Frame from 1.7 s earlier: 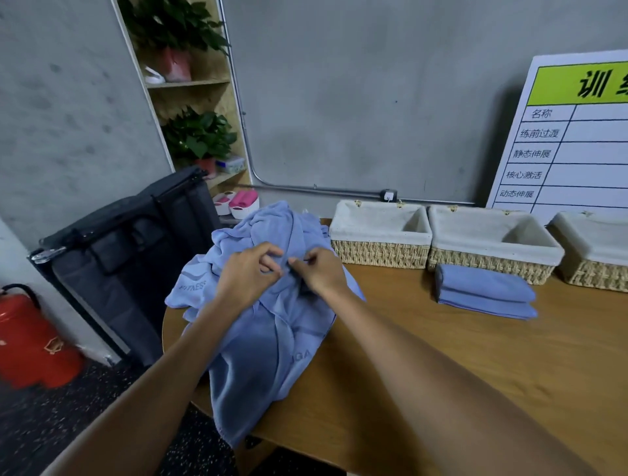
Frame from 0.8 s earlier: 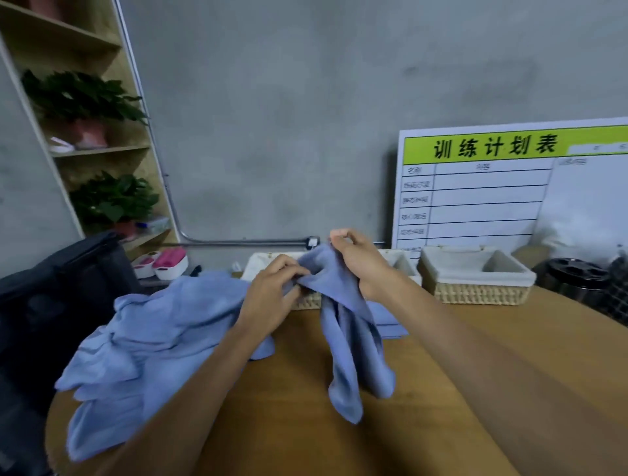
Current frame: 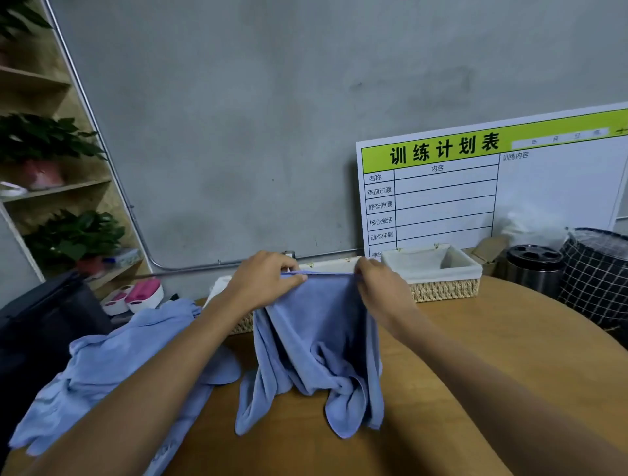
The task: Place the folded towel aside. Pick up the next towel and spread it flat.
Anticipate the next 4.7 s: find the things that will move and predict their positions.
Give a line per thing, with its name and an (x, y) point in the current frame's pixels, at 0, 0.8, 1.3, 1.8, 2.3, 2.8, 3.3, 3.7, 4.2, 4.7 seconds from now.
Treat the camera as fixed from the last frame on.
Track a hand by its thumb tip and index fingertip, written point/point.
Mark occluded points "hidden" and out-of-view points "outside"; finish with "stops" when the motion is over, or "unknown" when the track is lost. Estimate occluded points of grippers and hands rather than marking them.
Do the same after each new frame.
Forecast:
blue towel: (316, 339) (326, 303) (329, 312) (307, 311) (335, 357) (365, 434) (369, 449) (364, 442) (356, 442) (356, 442)
left hand: (303, 275)/(293, 283) (246, 246)/(229, 259) (219, 253)/(208, 261) (176, 223)/(165, 230) (141, 241)/(118, 247) (259, 342)/(249, 345) (271, 352)/(268, 351) (290, 386)/(285, 362) (279, 381)/(275, 356) (272, 360)/(269, 355)
right hand: (369, 278)/(362, 275) (390, 216)/(401, 230) (406, 213)/(455, 224) (432, 182)/(480, 203) (496, 171)/(567, 191) (428, 311)/(458, 320) (423, 328)/(435, 327) (413, 359)/(410, 343) stops

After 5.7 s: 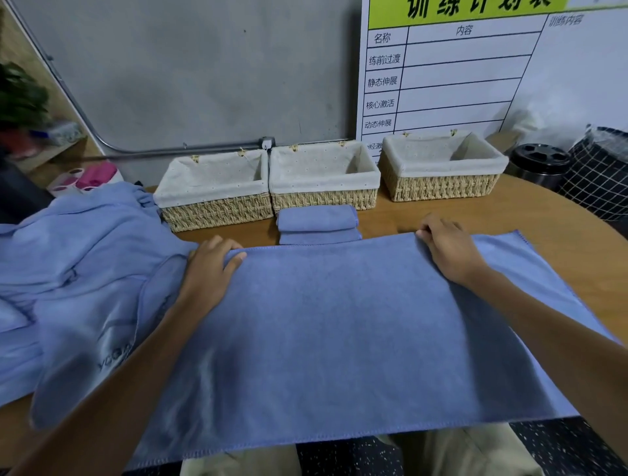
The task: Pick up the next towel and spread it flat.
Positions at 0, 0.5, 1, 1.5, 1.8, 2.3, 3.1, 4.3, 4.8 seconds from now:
blue towel: (334, 339) (335, 327) (344, 339) (351, 323) (347, 316) (354, 321) (357, 319) (360, 317) (371, 318)
left hand: (240, 252)/(240, 257) (226, 237)/(225, 240) (240, 297)/(235, 303) (237, 328)/(230, 324) (236, 310)/(231, 309) (227, 360)/(233, 345) (225, 361)/(232, 344) (223, 378)/(218, 357) (296, 328)/(301, 308)
right hand: (424, 231)/(425, 235) (425, 222)/(427, 228) (435, 275)/(438, 279) (473, 294)/(476, 298) (473, 284)/(472, 289) (501, 311)/(508, 321) (498, 306)/(525, 325) (532, 332)/(552, 340) (494, 297)/(500, 296)

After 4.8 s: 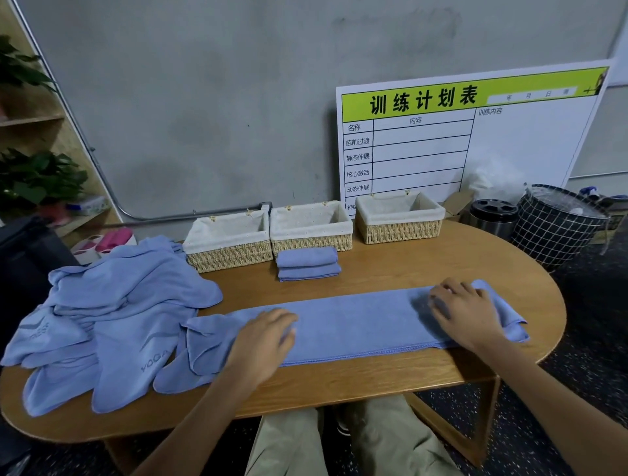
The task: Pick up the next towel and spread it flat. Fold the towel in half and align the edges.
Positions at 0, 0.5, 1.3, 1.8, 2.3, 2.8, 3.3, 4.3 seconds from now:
blue towel: (348, 326) (344, 332) (384, 331) (395, 338) (396, 341) (355, 321) (355, 332) (335, 332)
left hand: (292, 331)/(295, 319) (391, 286)/(387, 291) (491, 275)/(497, 276) (500, 279)/(515, 284) (501, 287)/(519, 284) (490, 318)/(496, 307) (366, 325)/(361, 329) (325, 352)/(315, 359)
right hand: (436, 304)/(441, 304) (496, 295)/(501, 292) (501, 290)/(516, 294) (524, 296)/(529, 295) (522, 317)/(526, 306) (520, 317)/(525, 322) (424, 290)/(423, 291) (410, 302)/(405, 294)

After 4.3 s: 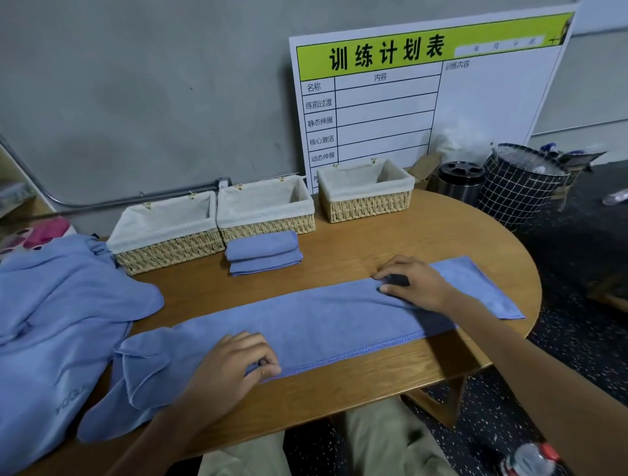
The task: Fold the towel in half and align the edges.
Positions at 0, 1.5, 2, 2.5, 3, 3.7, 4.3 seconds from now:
left hand: (283, 364)/(273, 372) (309, 335)/(298, 309) (385, 325)/(384, 297) (421, 311)/(416, 279) (430, 309)/(416, 271) (350, 321)/(335, 282) (246, 326)/(254, 301)
right hand: (380, 289)/(375, 279) (408, 296)/(392, 267) (427, 274)/(414, 263) (448, 303)/(437, 267) (453, 282)/(440, 250) (368, 281)/(355, 260) (367, 289)/(358, 263)

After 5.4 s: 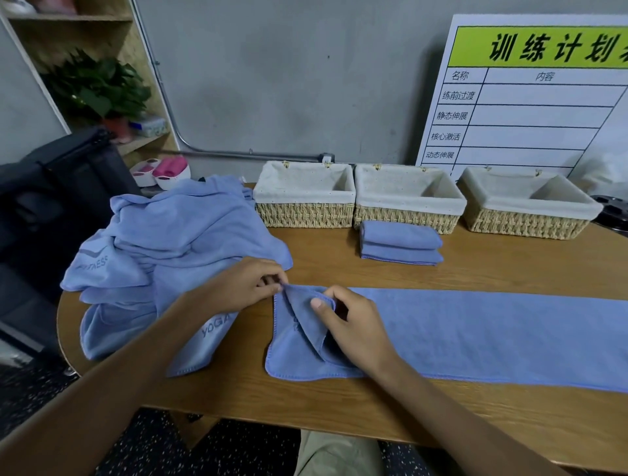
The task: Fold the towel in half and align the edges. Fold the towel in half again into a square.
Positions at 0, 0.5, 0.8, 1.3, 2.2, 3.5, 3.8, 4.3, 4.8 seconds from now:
blue towel: (481, 336) (469, 336) (463, 334) (496, 334) (496, 334) (496, 334) (504, 324) (567, 344) (549, 339)
left hand: (281, 287)/(288, 290) (275, 284)/(281, 272) (262, 272)/(281, 270) (353, 339)/(339, 285) (428, 328)/(406, 282) (526, 304)/(501, 297) outside outside outside
right hand: (315, 300)/(327, 316) (279, 330)/(288, 325) (273, 337)/(291, 348) (381, 315)/(375, 285) (443, 317)/(433, 282) outside outside outside outside

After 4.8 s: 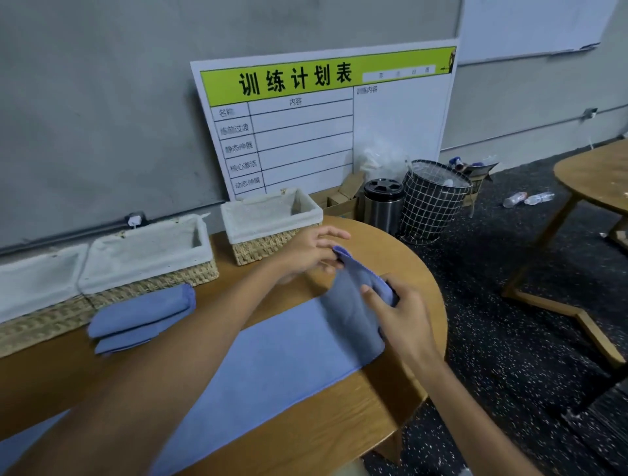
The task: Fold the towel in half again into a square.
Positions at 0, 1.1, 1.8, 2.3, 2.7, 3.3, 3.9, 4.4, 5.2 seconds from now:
blue towel: (226, 393) (63, 463) (91, 456) (91, 456) (91, 456) (170, 411) (200, 380) (104, 433) (127, 443)
left hand: (334, 255)/(349, 241) outside (127, 428)/(117, 377) outside/(14, 415) (51, 458)/(30, 427) (256, 319)/(261, 313) (263, 280)/(264, 279) (115, 281)/(160, 299) (162, 369)/(178, 341)
right hand: (364, 287)/(376, 306) outside (136, 403)/(150, 358) (140, 400)/(153, 355) (189, 367)/(210, 332) (263, 340)/(269, 334) (287, 310)/(293, 289) (165, 377)/(147, 358) (156, 411)/(164, 407)

